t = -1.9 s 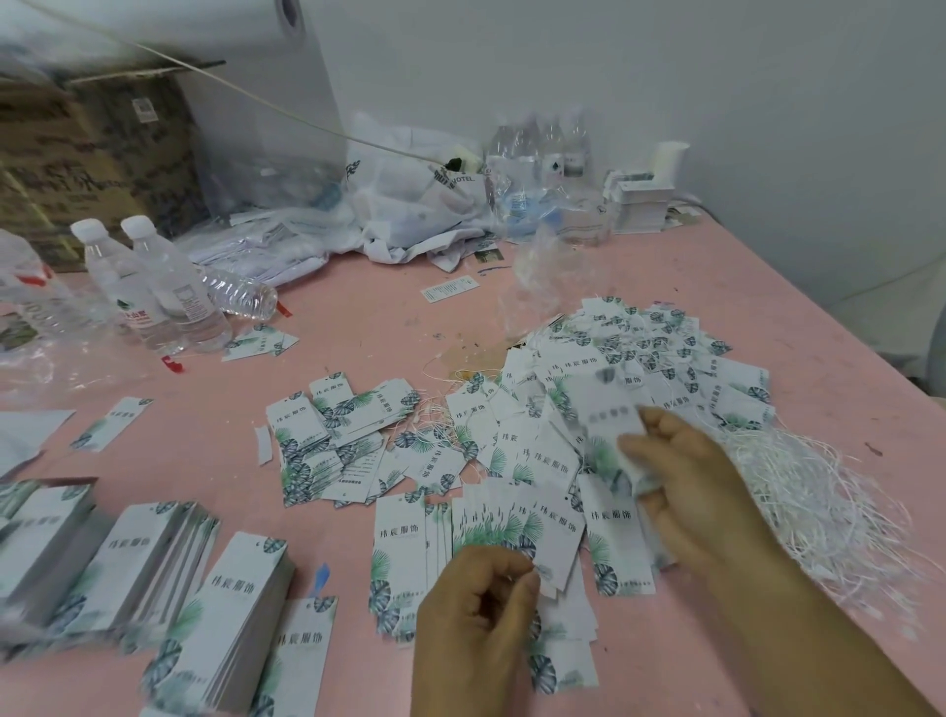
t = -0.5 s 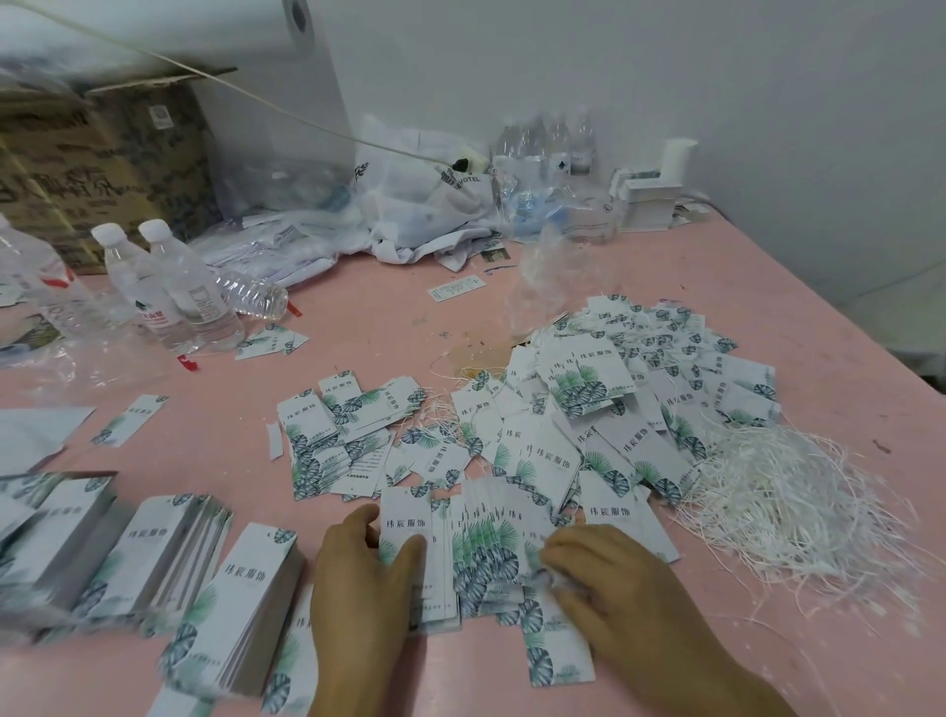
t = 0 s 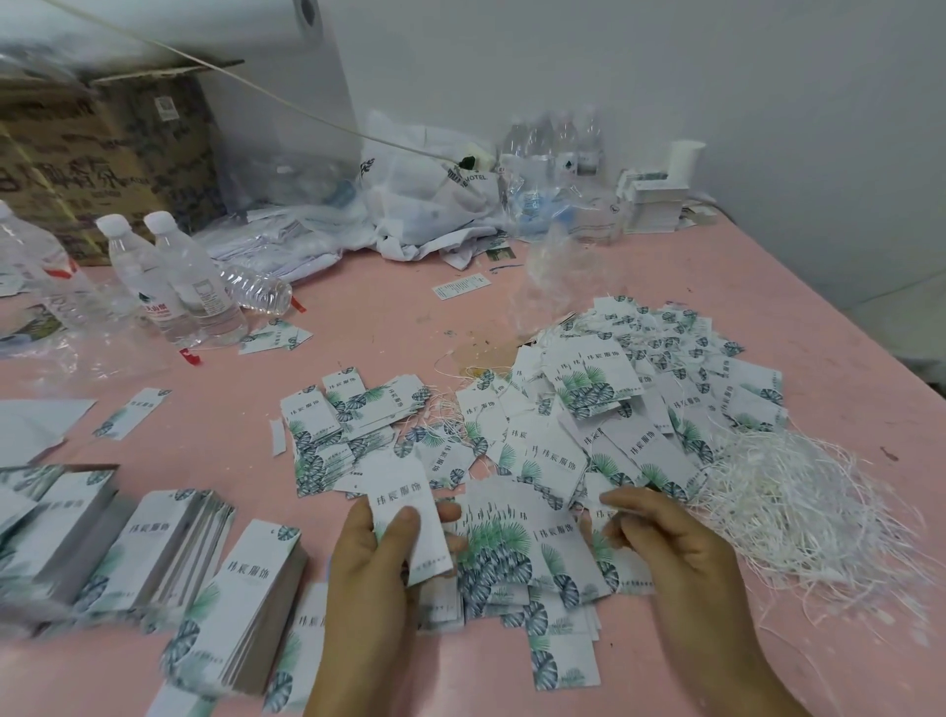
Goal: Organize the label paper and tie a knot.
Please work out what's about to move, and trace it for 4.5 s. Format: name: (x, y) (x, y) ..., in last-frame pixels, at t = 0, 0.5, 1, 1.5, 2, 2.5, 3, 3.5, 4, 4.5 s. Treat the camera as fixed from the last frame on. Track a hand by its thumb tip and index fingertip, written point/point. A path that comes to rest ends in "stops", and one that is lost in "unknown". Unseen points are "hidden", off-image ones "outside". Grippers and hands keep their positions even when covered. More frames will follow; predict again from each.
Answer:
white leaf-print label: (405, 514) (507, 566) (510, 568) (502, 593) (512, 602) (522, 612) (540, 627) (544, 630) (545, 645) (554, 658)
white leaf-print label: (568, 554) (583, 516) (537, 533) hidden hidden hidden hidden hidden hidden hidden
white tag string: hidden hidden hidden hidden hidden (708, 547) (686, 522) (665, 505) (598, 548) (579, 568)
left hand: (411, 514)/(416, 482) (508, 543)/(540, 535) (517, 556)/(500, 498) (509, 569)/(490, 493) (520, 576)/(507, 510) (534, 574)/(528, 523) (569, 594)/(555, 539) (563, 589)/(561, 541) (579, 589)/(562, 561) (567, 569)/(578, 580)
right hand: (623, 519)/(602, 503) (593, 547)/(596, 511) (538, 611)/(541, 576) (613, 530)/(613, 518) (704, 538)/(734, 554) (701, 525)/(694, 536) (676, 517)/(687, 526) (670, 522)/(669, 535) (614, 540)/(607, 552) (587, 556)/(590, 569)

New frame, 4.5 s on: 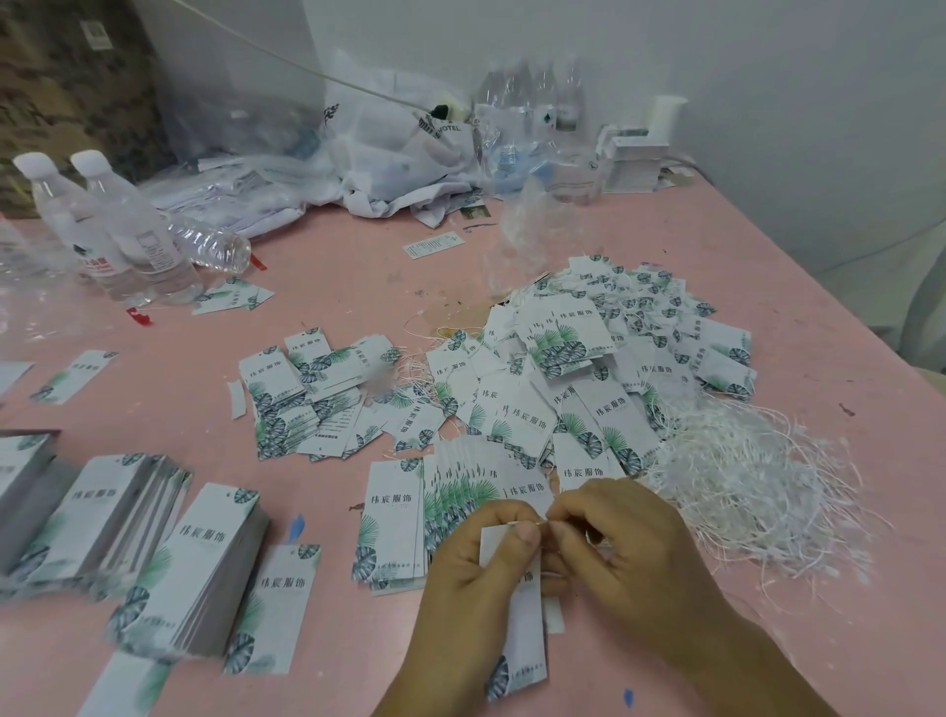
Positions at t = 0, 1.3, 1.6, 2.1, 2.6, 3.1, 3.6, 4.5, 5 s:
white leaf-print label: (517, 609) (486, 539) (495, 557) (507, 583) (515, 582) (527, 565) (534, 565) (550, 577) (546, 562)
white tag string: (545, 522) (559, 442) (533, 479) (557, 516) (555, 504) (555, 493) (593, 517) (587, 518) (540, 502)
left hand: (533, 524)/(543, 534) (504, 457)/(500, 464) (521, 475)/(522, 484) (537, 507)/(547, 520) (541, 505)/(547, 511) (523, 508)/(548, 484) (538, 519)/(532, 475) (547, 512)/(536, 482) (527, 500)/(510, 471)
right hand: (553, 510)/(556, 523) (616, 454)/(619, 403) (528, 518)/(528, 473) (571, 521)/(557, 468) (547, 515)/(537, 497) (560, 503)/(549, 496) (560, 507)/(557, 507) (552, 513)/(554, 527) (548, 510)/(545, 522)

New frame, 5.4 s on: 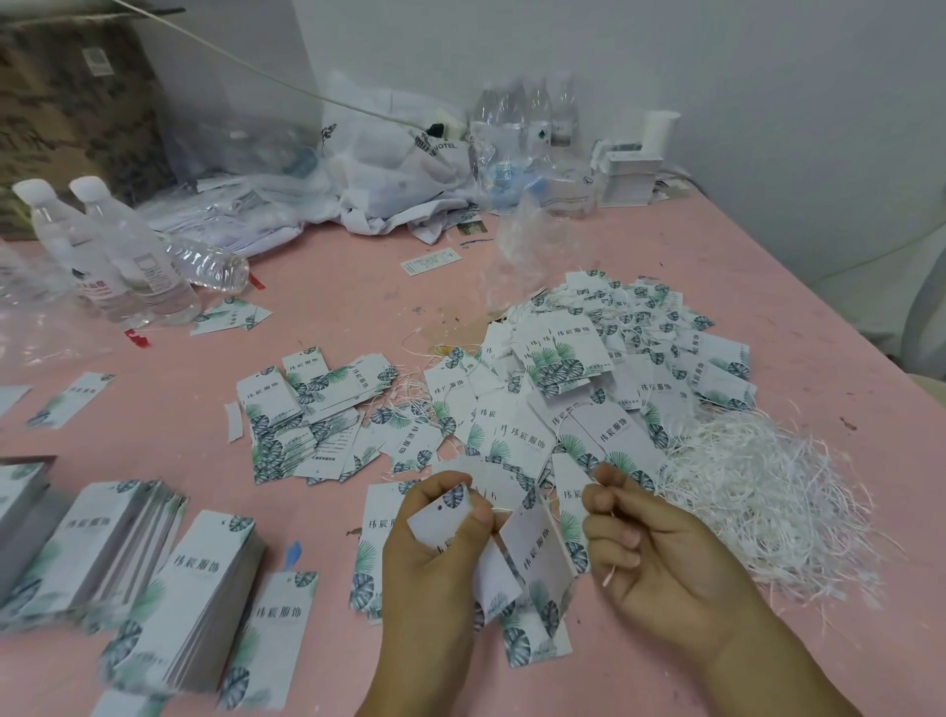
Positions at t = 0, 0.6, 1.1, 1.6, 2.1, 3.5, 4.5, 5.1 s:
white leaf-print label: (538, 565) (529, 601) (547, 614) (552, 619) (553, 620) (543, 563) (547, 572) (559, 589)
white leaf-print label: (461, 540) (485, 543) (522, 552) (525, 553) (527, 554) (503, 544) (505, 583) (520, 594)
white tag string: (554, 513) (536, 531) (546, 534) (546, 532) (546, 533) (524, 506) (532, 517) (543, 525)
left hand: (489, 508)/(470, 482) (532, 534)/(515, 500) (547, 556)/(540, 546) (559, 552)/(542, 542) (563, 551)/(548, 539) (480, 504)/(496, 522) (499, 517)/(500, 485) (533, 542)/(539, 521)
right hand: (602, 504)/(592, 476) (538, 537)/(532, 529) (550, 545)/(549, 544) (550, 537)/(551, 531) (548, 538)/(549, 531) (569, 511)/(554, 507) (559, 523)/(544, 510) (555, 531)/(542, 510)

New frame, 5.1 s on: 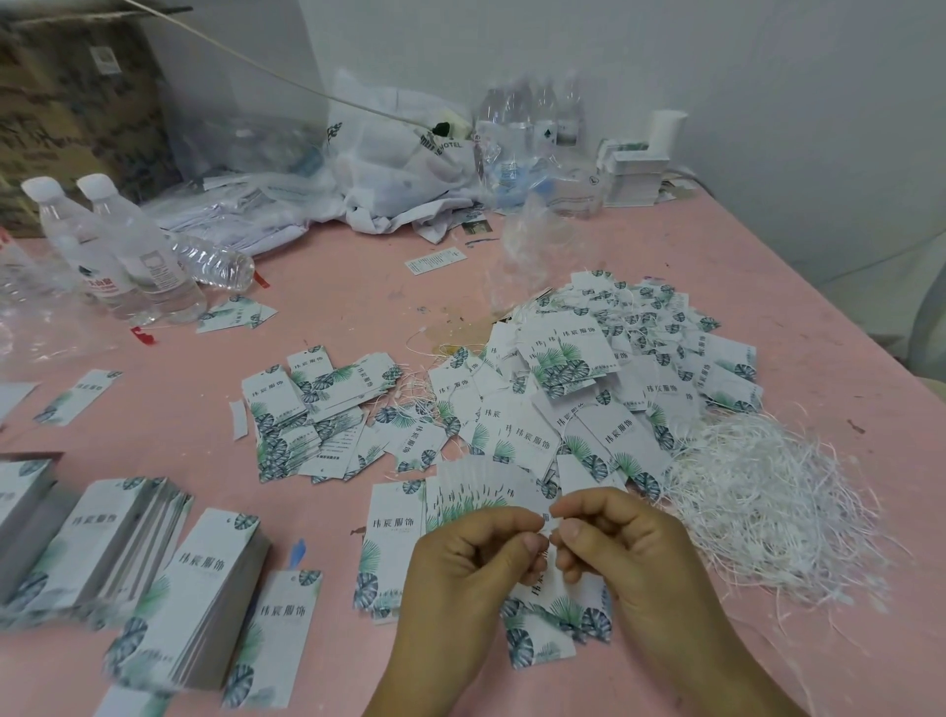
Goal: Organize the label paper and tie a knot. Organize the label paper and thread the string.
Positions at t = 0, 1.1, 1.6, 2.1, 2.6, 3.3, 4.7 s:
white leaf-print label: (565, 591) (549, 570) (548, 581) (547, 585) (556, 594) (515, 615) (579, 356)
white tag string: (548, 526) (540, 524) (544, 531) (544, 536) (547, 542) (464, 515) hidden
left hand: (538, 543)/(545, 522) (520, 527)/(522, 526) (538, 544)/(541, 543) (543, 542)/(543, 546) (554, 557)/(553, 559) (454, 502)/(449, 495) (472, 513)/(467, 502)
right hand: (561, 533)/(547, 511) (554, 535)/(555, 524) (549, 542)/(544, 525) (545, 543)/(538, 532) (550, 549)/(546, 533) (520, 607)/(500, 541) (545, 529)/(541, 510)

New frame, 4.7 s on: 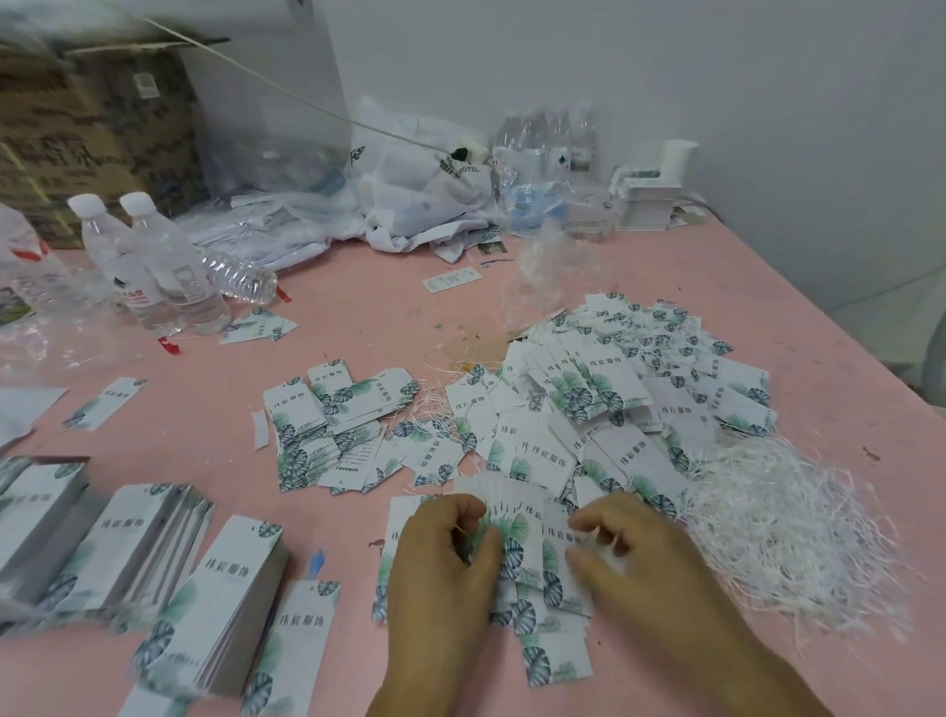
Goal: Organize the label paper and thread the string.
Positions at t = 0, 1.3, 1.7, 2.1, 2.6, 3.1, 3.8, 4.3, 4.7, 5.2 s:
white leaf-print label: (396, 541) (414, 541) (401, 539) (405, 518) (523, 553) (532, 558) (518, 561) (545, 600) (549, 617) (546, 611)
white leaf-print label: (565, 559) (565, 514) (559, 526) (578, 523) (565, 545) (565, 568) hidden hidden hidden hidden
white tag string: hidden hidden hidden hidden hidden hidden (676, 520) (623, 516) (573, 557) (581, 562)
left hand: (491, 529)/(487, 517) (416, 520)/(394, 507) (404, 514)/(411, 517) (398, 482)/(408, 491) (526, 517)/(532, 510) (531, 535)/(556, 513) (529, 531)/(556, 530) (571, 596)/(557, 512) (586, 571)/(564, 547) (582, 570)/(578, 571)
right hand: (563, 547)/(560, 527) (613, 518)/(572, 512) (585, 553)/(575, 523) (586, 553)/(587, 521) (552, 585)/(557, 552) (571, 558)/(583, 531) (683, 520)/(681, 537) (634, 532)/(611, 502) (583, 559)/(567, 545) (580, 572)/(574, 549)

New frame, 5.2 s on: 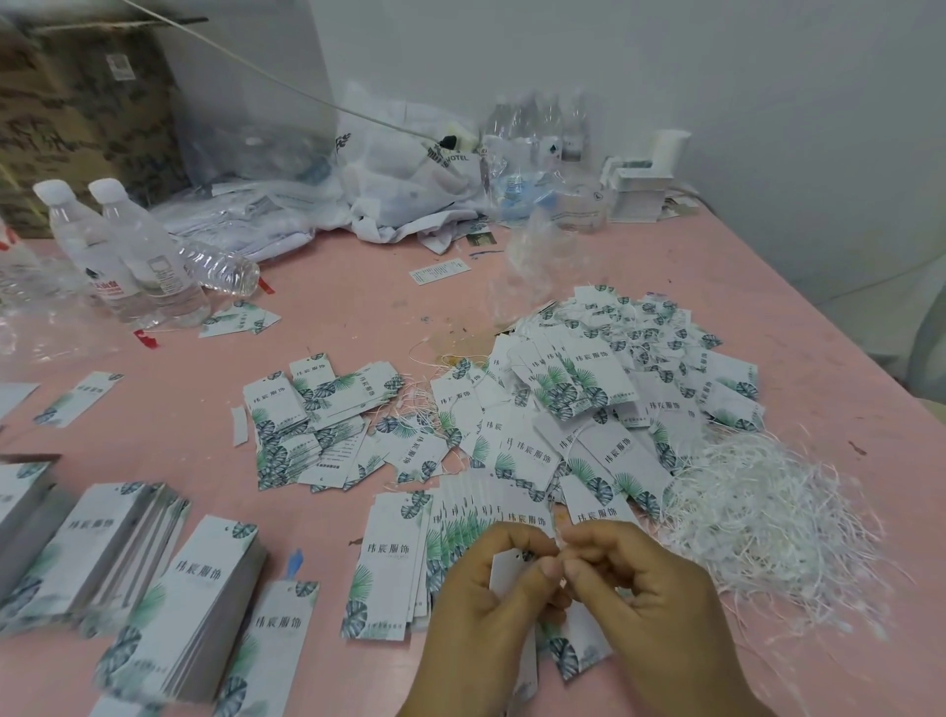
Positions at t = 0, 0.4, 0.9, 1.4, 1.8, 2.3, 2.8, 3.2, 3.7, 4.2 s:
white leaf-print label: (517, 621) (507, 615) (489, 608) (490, 609) (509, 627) (515, 631) (528, 644) (529, 662) (509, 652) (508, 652)
white tag string: (562, 562) (568, 541) hidden hidden hidden hidden hidden hidden hidden hidden
white tag string: hidden hidden (664, 502) (809, 444) (662, 493) (673, 504) (615, 519) (585, 556) (598, 531) (552, 584)
left hand: (563, 570)/(559, 572) (519, 535)/(528, 558) (491, 502)/(496, 532) (495, 517)/(503, 539) (527, 538)/(530, 552) (535, 551)/(541, 554) (564, 570)/(568, 520) (590, 599)/(597, 593) (562, 571)/(566, 583) (560, 570)/(564, 577)
right hand: (562, 571)/(554, 549) (577, 557)/(558, 539) (670, 504)/(667, 492) (796, 440)/(796, 431) (670, 497)/(660, 487) (666, 493)/(659, 490) (617, 525)/(612, 519) (596, 546)/(588, 548) (686, 498)/(669, 508) (548, 588)/(514, 547)

